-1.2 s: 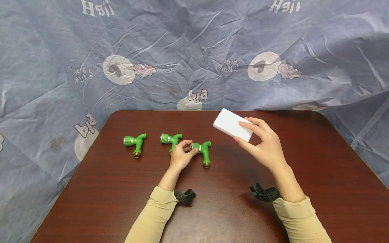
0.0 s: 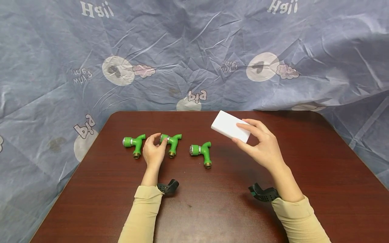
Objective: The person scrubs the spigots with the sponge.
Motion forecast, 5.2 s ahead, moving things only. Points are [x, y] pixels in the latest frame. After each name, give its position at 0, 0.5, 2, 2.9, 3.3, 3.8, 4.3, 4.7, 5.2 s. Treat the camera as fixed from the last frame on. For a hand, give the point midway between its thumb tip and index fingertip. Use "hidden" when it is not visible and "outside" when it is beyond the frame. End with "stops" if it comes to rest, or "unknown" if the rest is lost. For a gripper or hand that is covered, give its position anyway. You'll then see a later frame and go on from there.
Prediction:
white rectangular sponge: [230, 127] [229, 127] [223, 132] [215, 135] [221, 130] [216, 133] [215, 133] [215, 141] [213, 137]
green spigot: [172, 141] [172, 141] [190, 136] [211, 148] [209, 143] [208, 144] [205, 145] [194, 132] [193, 133]
left hand: [168, 136] [169, 138] [186, 134] [207, 141] [206, 140] [205, 140] [202, 137] [191, 132] [193, 132]
right hand: [241, 134] [240, 135] [233, 138] [224, 142] [230, 136] [225, 140] [226, 140] [225, 146] [223, 144]

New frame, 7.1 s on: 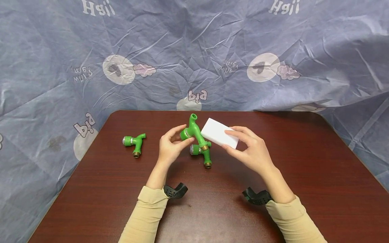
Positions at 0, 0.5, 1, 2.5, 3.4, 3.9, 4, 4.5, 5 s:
white rectangular sponge: [220, 134] [214, 135] [212, 144] [220, 133] [215, 138] [217, 136] stops
green spigot: [193, 131] [198, 138] [191, 131] [199, 136] [207, 151] [204, 146] [204, 145] [199, 139] [196, 136]
left hand: [194, 134] [202, 138] [196, 135] [202, 138] [205, 141] [202, 139] [202, 138] [199, 133] [201, 136]
right hand: [229, 141] [225, 143] [224, 149] [230, 141] [226, 144] stops

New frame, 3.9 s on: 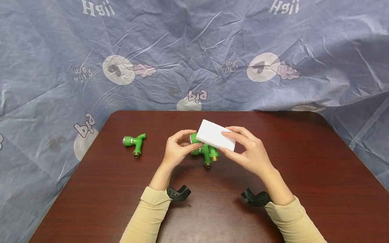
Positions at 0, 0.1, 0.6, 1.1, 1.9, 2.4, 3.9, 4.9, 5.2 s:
white rectangular sponge: [216, 136] [216, 136] [217, 134] [215, 134] [210, 138] [218, 130] [229, 125] [225, 128] [219, 132]
green spigot: [204, 146] [204, 145] [199, 139] [196, 136] [209, 127] [199, 135] [205, 136] [204, 135] [202, 137]
right hand: [227, 143] [227, 142] [228, 141] [226, 142] [220, 146] [227, 137] [235, 131] [232, 134] [229, 137]

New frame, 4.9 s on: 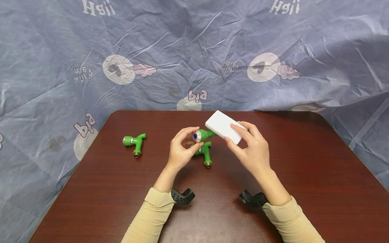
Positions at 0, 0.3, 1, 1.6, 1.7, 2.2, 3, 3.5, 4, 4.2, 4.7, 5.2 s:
white rectangular sponge: [226, 128] [220, 132] [216, 134] [214, 136] [218, 132] [219, 131] [218, 134] [218, 135] [221, 131] [222, 132] [225, 135] [224, 137]
green spigot: [205, 135] [202, 136] [198, 140] [195, 144] [200, 140] [200, 139] [202, 144] [206, 146] [207, 142] [207, 142] [208, 143] [202, 140]
right hand: [233, 134] [229, 136] [226, 140] [224, 141] [227, 139] [228, 138] [228, 141] [226, 141] [231, 137] [232, 137] [235, 139] [234, 141]

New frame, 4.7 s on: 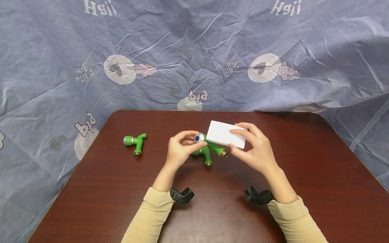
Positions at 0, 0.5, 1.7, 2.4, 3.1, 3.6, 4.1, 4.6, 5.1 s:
white rectangular sponge: [226, 135] [224, 137] [226, 136] [215, 138] [216, 135] [224, 135] [219, 139] [223, 138] [222, 137]
green spigot: [209, 143] [203, 141] [199, 134] [202, 151] [204, 149] [202, 143] [198, 140] stops
left hand: [205, 139] [204, 139] [199, 134] [205, 139] [207, 139] [203, 135] [204, 133] [204, 139] [205, 138]
right hand: [236, 139] [235, 141] [234, 140] [225, 144] [227, 141] [235, 139] [228, 144] [231, 141] [231, 141]

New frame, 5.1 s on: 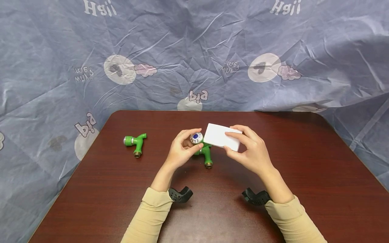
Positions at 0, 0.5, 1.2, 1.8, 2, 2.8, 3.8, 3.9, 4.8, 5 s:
white rectangular sponge: [222, 137] [222, 136] [218, 136] [216, 138] [219, 134] [221, 132] [214, 138] [215, 138] [219, 135] [213, 139]
green spigot: [200, 140] [202, 141] [207, 147] [211, 149] [211, 147] [210, 144] [212, 126] [212, 126] [199, 137] [210, 124]
left hand: [205, 138] [204, 142] [205, 143] [207, 146] [206, 145] [205, 144] [206, 143] [206, 142] [202, 139] [204, 142]
right hand: [231, 141] [232, 140] [228, 143] [226, 144] [229, 140] [230, 139] [225, 143] [225, 143] [229, 140] [223, 144]

